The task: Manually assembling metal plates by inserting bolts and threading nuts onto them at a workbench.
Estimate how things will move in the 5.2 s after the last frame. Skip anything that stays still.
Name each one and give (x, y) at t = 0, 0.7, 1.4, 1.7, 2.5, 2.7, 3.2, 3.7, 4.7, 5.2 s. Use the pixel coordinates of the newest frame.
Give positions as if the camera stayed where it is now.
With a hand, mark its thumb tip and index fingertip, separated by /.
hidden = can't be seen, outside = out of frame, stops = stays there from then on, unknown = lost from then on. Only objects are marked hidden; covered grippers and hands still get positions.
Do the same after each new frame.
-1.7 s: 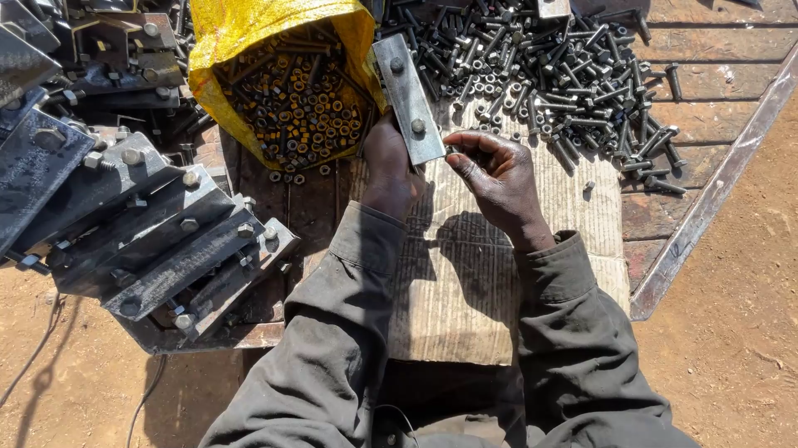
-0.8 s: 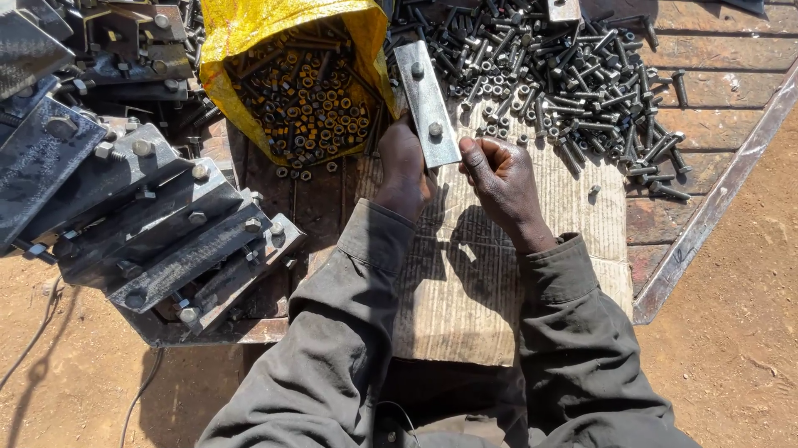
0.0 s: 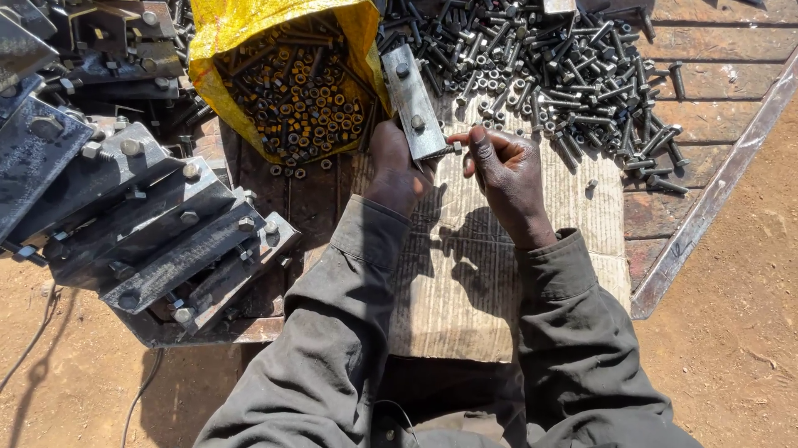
steel angle bracket with bolts: (413, 102) (414, 102) (414, 103) (427, 100) (426, 106) (428, 107) (432, 107) (428, 104) (425, 95) (128, 9)
small hex nut: hidden hidden hidden hidden (487, 129) (486, 131) (491, 133) (485, 132) (468, 133) hidden
left hand: (407, 121)/(411, 124) (408, 122)/(417, 123) (401, 89)/(428, 105) (454, 98)/(451, 102) (460, 128)/(453, 107) (455, 136)/(454, 109) (449, 141)/(454, 108) (448, 137)/(451, 103) (456, 145)/(456, 113) (104, 87)/(81, 39)
right hand: (472, 125)/(454, 143) (472, 125)/(454, 148) (471, 131)/(453, 155) (490, 118)/(473, 148) (486, 129)/(482, 118) (483, 133)/(481, 123) (513, 105)/(488, 120) (507, 106)/(486, 125) (493, 112)/(475, 150) (490, 111)/(474, 146)

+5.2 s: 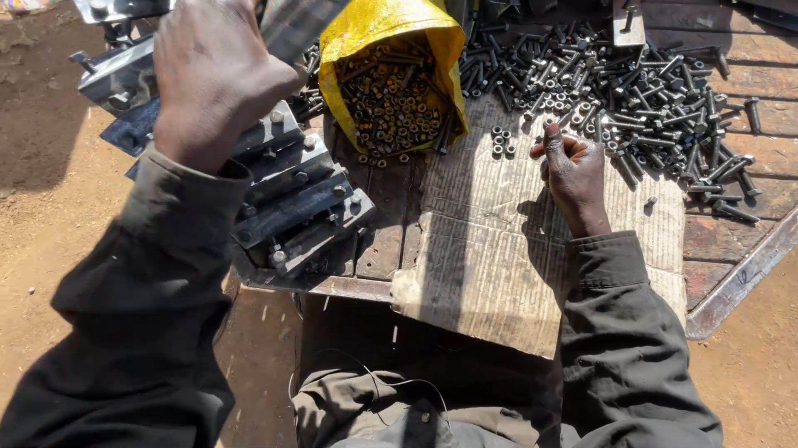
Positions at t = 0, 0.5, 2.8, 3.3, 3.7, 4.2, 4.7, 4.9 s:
steel angle bracket with bolts: (628, 22) (628, 22) hidden (506, 113) (489, 129) (487, 126) (489, 133) (492, 132)
right hand: (549, 124)/(531, 155) (541, 131)/(526, 158) (534, 143)/(531, 159) (557, 151)/(560, 136) (551, 150)/(557, 161) (551, 205)/(567, 200) (535, 185)/(545, 188) (534, 197)/(545, 188)

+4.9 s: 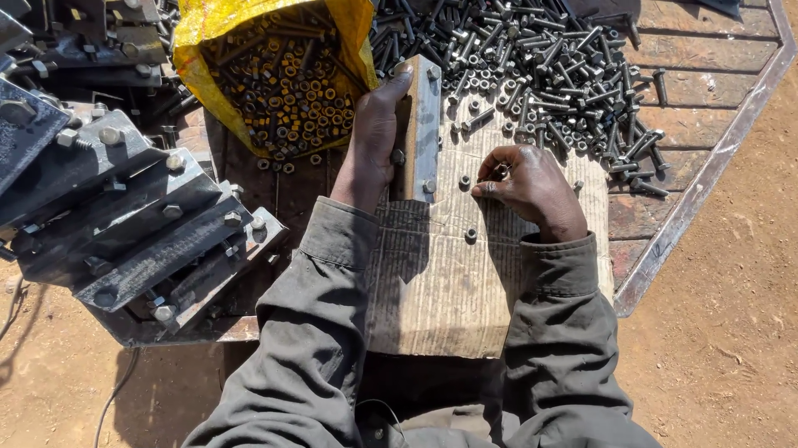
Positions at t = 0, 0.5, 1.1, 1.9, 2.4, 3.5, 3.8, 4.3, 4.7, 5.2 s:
steel angle bracket with bolts: (421, 129) (416, 129) (420, 130) (442, 147) (447, 150) (440, 137) (446, 148) stops
left hand: (407, 72)/(409, 61) (403, 72)/(408, 62) (407, 73)/(414, 69) (423, 71)/(472, 106) (429, 70)/(471, 103) (411, 68)/(461, 96) (426, 68)/(474, 115) (427, 64)/(476, 101) (428, 64)/(475, 107) (430, 69)/(477, 110)
right hand: (472, 192)/(483, 182) (502, 136)/(484, 153) (443, 226)/(452, 212) (497, 122)/(489, 127) (483, 129)/(496, 132) (501, 111)/(486, 114) (499, 112)/(478, 148) (487, 121)/(488, 130) (485, 123)/(490, 125) (528, 108)/(493, 118)

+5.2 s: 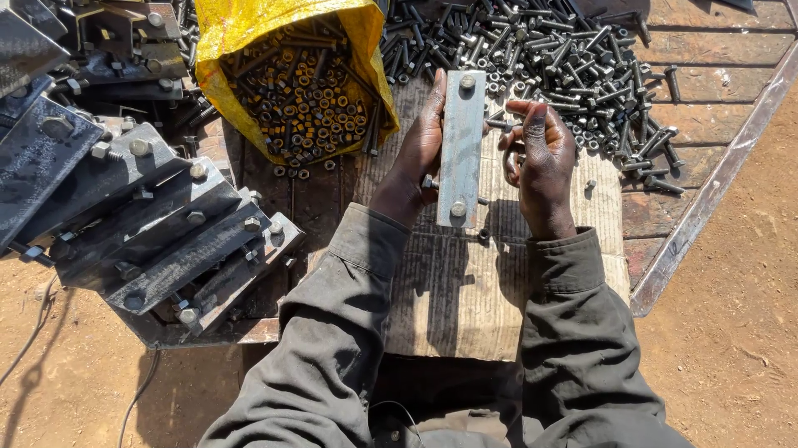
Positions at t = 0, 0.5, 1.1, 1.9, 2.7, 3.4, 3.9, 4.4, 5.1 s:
steel angle bracket with bolts: (461, 148) (447, 140) (453, 144) (452, 144) (431, 116) (424, 109) (422, 109) (429, 111) (413, 110)
small hex nut: (507, 126) (495, 117) (483, 126) hidden hidden hidden hidden hidden hidden
small hex nut: hidden hidden hidden hidden (513, 132) (477, 137) (477, 142) (484, 145) (464, 142)
left hand: (439, 73)/(486, 111) (420, 73)/(465, 82) (428, 72)/(479, 96) (422, 83)/(421, 89) (427, 81)/(433, 75) (417, 75)/(424, 77) (422, 74)/(428, 67) (425, 75)/(436, 70) (409, 74)/(413, 67)
right hand: (537, 108)/(502, 119) (523, 112)/(497, 120) (521, 112)/(493, 129) (524, 131)/(517, 113) (513, 136)/(513, 118) (473, 148)/(472, 132) (470, 147)/(472, 141) (507, 121)/(473, 134) (489, 127)/(473, 149)

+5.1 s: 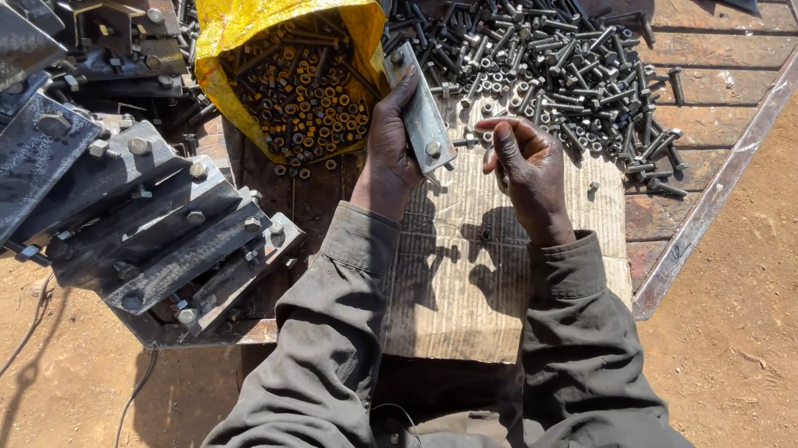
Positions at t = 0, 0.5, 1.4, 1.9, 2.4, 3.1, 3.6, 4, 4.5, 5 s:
steel angle bracket with bolts: (418, 108) (425, 106) (453, 107) (447, 122) (455, 133) (469, 157) (472, 167) (466, 160) stops
small hex nut: hidden hidden hidden (472, 146) (488, 171) (463, 138) (471, 152) (456, 138) stops
small hex nut: hidden hidden hidden hidden hidden (518, 104) (528, 115) (480, 96) (473, 99) (472, 99)
left hand: (415, 72)/(419, 64) (424, 71)/(428, 65) (489, 122)/(442, 80) (480, 125)/(438, 81) (463, 114)/(449, 50) (482, 146)/(484, 92) (488, 158)/(498, 100) (478, 146)/(483, 99) stops
right hand: (496, 127)/(479, 149) (508, 117)/(503, 133) (502, 116)/(496, 136) (487, 139)/(483, 145) (556, 103)/(551, 118) (520, 112)/(527, 101) (544, 109)/(528, 145) (543, 102)/(522, 110) (548, 99)/(526, 113) (524, 106)/(528, 110)

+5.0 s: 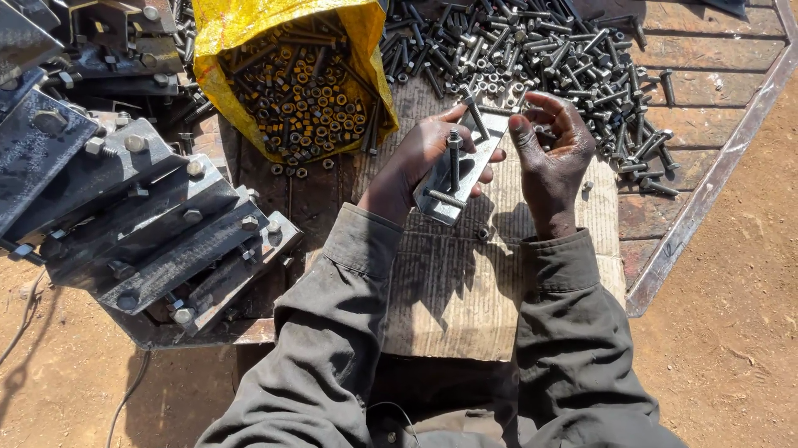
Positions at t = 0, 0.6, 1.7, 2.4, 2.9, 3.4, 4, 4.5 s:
steel angle bracket with bolts: (460, 164) (468, 169) (466, 169) (461, 163) (449, 139) stops
small hex nut: (454, 139) (476, 153) (476, 156) (467, 141) (436, 110) (435, 105) stops
small hex nut: (469, 101) (485, 103) (485, 104) (463, 105) (420, 78) (416, 70) stops
small hex nut: hidden hidden hidden hidden (523, 131) (487, 154) (479, 158) (475, 158)
left hand: (475, 150)/(476, 105) (476, 145)/(475, 93) (478, 148)/(477, 97) (480, 131)/(467, 115) (421, 102)/(442, 109) (428, 91)/(440, 104) stops
right hand: (520, 108)/(524, 111) (512, 118)/(554, 86) (507, 116)/(531, 88) (535, 133)/(543, 108) (524, 127)/(518, 115) (472, 163)/(481, 137) (483, 152)/(487, 126) (489, 143)/(498, 112)

